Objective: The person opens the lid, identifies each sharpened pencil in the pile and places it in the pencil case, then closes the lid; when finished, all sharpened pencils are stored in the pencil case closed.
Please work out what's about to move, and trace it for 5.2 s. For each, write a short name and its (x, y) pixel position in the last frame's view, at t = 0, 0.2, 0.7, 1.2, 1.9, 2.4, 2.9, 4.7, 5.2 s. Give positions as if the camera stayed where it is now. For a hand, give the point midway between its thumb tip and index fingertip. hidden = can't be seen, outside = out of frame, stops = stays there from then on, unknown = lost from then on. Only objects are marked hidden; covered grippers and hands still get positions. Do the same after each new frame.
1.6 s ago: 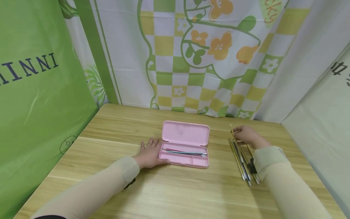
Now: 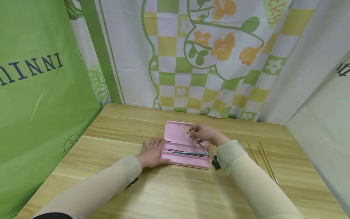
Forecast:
yellow pencil: (195, 139) (192, 142) (188, 146) (187, 149) stops
right hand: (191, 134) (189, 139) (186, 145) (185, 144) (202, 139) (233, 136) (247, 141) unknown

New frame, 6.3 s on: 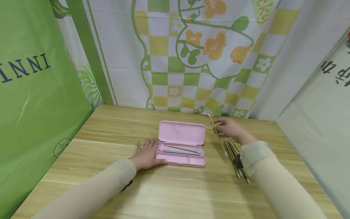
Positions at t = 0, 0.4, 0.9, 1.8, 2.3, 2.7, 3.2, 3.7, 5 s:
yellow pencil: (218, 134) (205, 134) (189, 138) (181, 144) (182, 146) (181, 151) stops
right hand: (215, 124) (199, 128) (182, 133) (177, 141) (176, 144) (177, 146) (188, 143) (209, 135) (230, 148)

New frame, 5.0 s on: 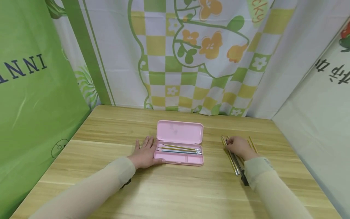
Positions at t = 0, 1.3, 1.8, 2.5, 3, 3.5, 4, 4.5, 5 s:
yellow pencil: (231, 155) (231, 150) (221, 142) (194, 139) (182, 142) (180, 147) stops
right hand: (228, 146) (228, 139) (215, 134) (185, 133) (176, 138) (177, 140) (196, 137) (214, 134) (227, 139)

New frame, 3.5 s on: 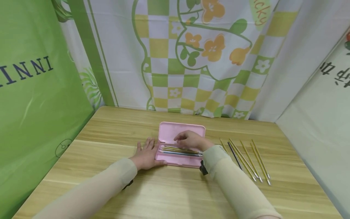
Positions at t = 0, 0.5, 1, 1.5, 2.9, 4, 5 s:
yellow pencil: (226, 150) (226, 150) (226, 150) (226, 150) (225, 153) (195, 143) (181, 148)
right hand: (179, 142) (198, 139) (216, 136) (229, 142) (222, 145) (190, 140) (177, 145)

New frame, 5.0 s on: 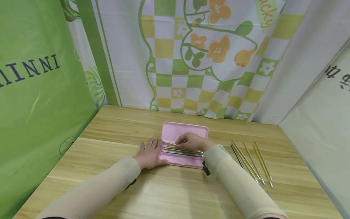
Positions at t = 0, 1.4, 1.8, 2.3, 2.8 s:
right hand: (180, 145) (212, 124) (207, 128) (207, 146) unknown

